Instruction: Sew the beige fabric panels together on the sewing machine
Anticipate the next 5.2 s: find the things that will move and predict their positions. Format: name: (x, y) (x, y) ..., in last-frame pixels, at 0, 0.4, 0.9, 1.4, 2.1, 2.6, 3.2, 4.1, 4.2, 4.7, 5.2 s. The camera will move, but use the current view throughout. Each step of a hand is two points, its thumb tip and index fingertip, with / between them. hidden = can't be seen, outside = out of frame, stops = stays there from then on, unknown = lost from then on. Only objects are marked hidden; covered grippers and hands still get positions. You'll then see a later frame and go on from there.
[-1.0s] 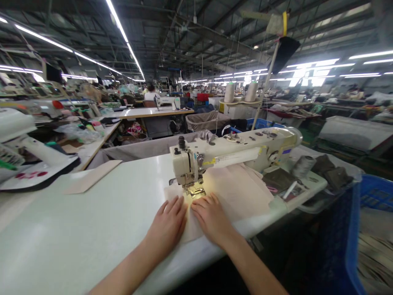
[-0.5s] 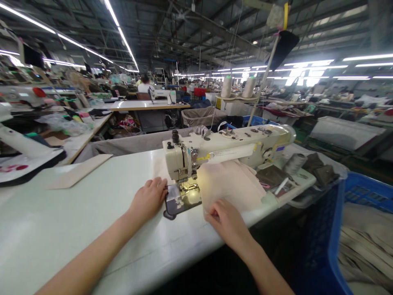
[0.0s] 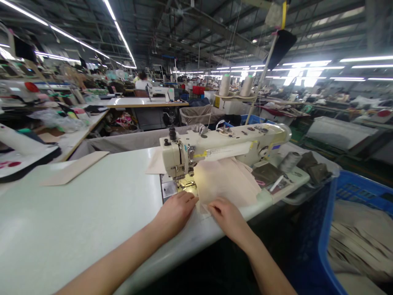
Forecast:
beige fabric panel: (225, 184) (225, 184) (226, 183) (195, 216) (165, 211) (164, 214) (163, 212) (159, 218) (159, 218) (163, 217) (172, 200)
left hand: (190, 205)/(197, 205) (195, 201)/(213, 197) (203, 208)/(215, 205) (172, 235)/(191, 224) (143, 210)/(139, 223) (140, 215)/(136, 226) (141, 214)/(135, 224) (131, 216)/(130, 207) (131, 217)/(131, 207) (135, 221)/(147, 214) (170, 188)/(173, 182)
right hand: (209, 207)/(209, 215) (212, 203)/(212, 210) (213, 203)/(213, 210) (197, 282)/(196, 218) (189, 201)/(194, 188) (187, 207)/(182, 206) (187, 205)/(182, 206) (187, 206)/(183, 208) (187, 206)/(183, 207) (187, 208)/(181, 206) (175, 222)/(176, 209)

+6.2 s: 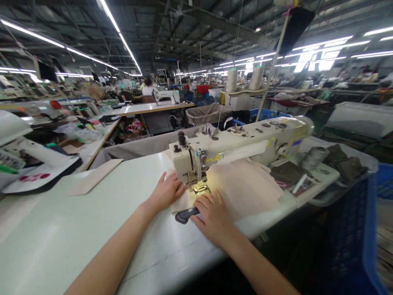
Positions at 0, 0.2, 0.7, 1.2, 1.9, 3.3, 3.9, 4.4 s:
beige fabric panel: (184, 199) (180, 188) (177, 182) (174, 178) (163, 220) (159, 201) (172, 224) (164, 223)
left hand: (185, 186)/(186, 187) (189, 205)/(193, 204) (187, 202)/(194, 200) (183, 200)/(189, 193) (193, 228)/(202, 220) (184, 194)/(193, 196) (161, 205)/(158, 205) (192, 222)/(199, 213)
right hand: (191, 216)/(193, 211) (193, 219)/(191, 209) (190, 208)/(189, 200) (194, 214)/(193, 204) (198, 223)/(197, 217) (194, 216)/(193, 212) (211, 224)/(195, 223) (205, 233)/(195, 238)

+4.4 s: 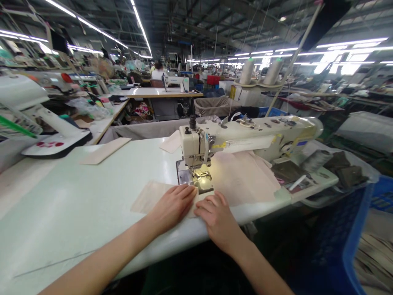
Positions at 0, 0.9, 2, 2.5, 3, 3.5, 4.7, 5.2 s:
beige fabric panel: (166, 197) (164, 188) (166, 173) (162, 179) (191, 214) (188, 197) (184, 213) (170, 209)
left hand: (191, 201)/(198, 194) (189, 186)/(194, 182) (190, 182)/(193, 184) (186, 184)/(190, 180) (190, 201)/(196, 197) (188, 187)/(193, 186) (188, 251)/(202, 224) (145, 199)/(147, 197)
right hand: (202, 212)/(192, 214) (202, 194)/(191, 195) (198, 185)/(190, 184) (201, 194)/(192, 190) (198, 203)/(195, 201) (195, 188)/(193, 189) (218, 191)/(215, 189) (198, 215)/(197, 202)

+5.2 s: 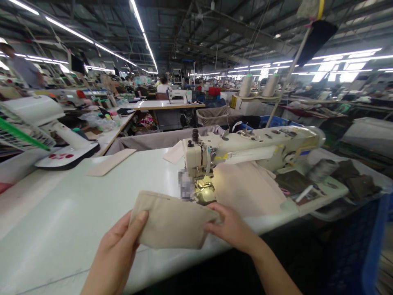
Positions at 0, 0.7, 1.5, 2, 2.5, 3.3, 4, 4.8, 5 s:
beige fabric panel: (174, 221) (177, 231) (172, 220) (173, 218) (165, 220) (175, 149) hidden hidden hidden
beige fabric panel: hidden hidden hidden hidden hidden (244, 186) (214, 207) (178, 212) (177, 212)
left hand: (150, 211)/(152, 209) (138, 224)/(151, 214) (148, 222)/(149, 225) (135, 220)/(133, 214) (133, 215)/(126, 204) (180, 173)/(183, 169) (201, 236)/(216, 224) (159, 213)/(157, 221) (158, 215)/(156, 221)
right hand: (202, 229)/(201, 215) (224, 230)/(218, 205) (216, 206)/(214, 213) (208, 211)/(210, 207) (202, 211)/(204, 200) (222, 213)/(226, 214) (193, 237)/(196, 245) (203, 204)/(210, 190) (203, 210)/(207, 204)

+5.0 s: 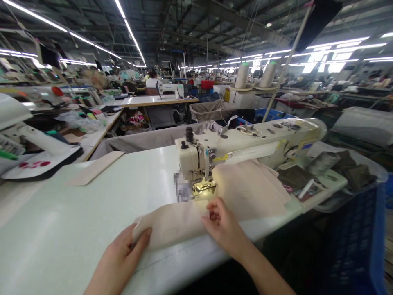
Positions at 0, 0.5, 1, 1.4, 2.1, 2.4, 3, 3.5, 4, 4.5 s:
beige fabric panel: (173, 223) (171, 224) (171, 224) (171, 227) (176, 226) (180, 217) (185, 199) (184, 198) (183, 195) (182, 186)
left hand: (151, 230)/(150, 235) (153, 226)/(148, 233) (154, 226)/(149, 230) (149, 222)/(143, 218) (144, 229)/(148, 211) (154, 221)/(164, 214) (185, 187)/(188, 180) (186, 186)/(190, 179) (187, 185)/(190, 179) (192, 214)/(199, 209)
right hand: (203, 218)/(206, 210) (201, 216)/(196, 214) (202, 216)/(197, 215) (203, 214)/(200, 222) (202, 215)/(201, 218) (201, 213)/(199, 213) (192, 218)/(193, 209) (193, 217)/(194, 208) (192, 214)/(193, 208) (194, 215)/(192, 204)

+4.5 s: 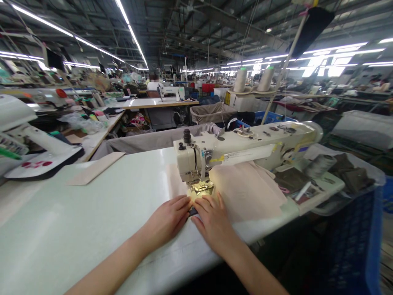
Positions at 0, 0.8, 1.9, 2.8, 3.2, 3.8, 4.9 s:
beige fabric panel: (180, 187) (177, 176) (161, 198) (161, 211) (161, 196) stops
left hand: (189, 215)/(196, 210) (185, 198)/(193, 191) (187, 215)/(189, 202) (191, 221)/(195, 210) (188, 199)/(192, 195) stops
right hand: (192, 216)/(190, 205) (194, 214)/(193, 203) (196, 212)/(194, 202) (194, 215)/(193, 211) (191, 203)/(190, 199) (192, 216)/(189, 207) (200, 211)/(194, 205)

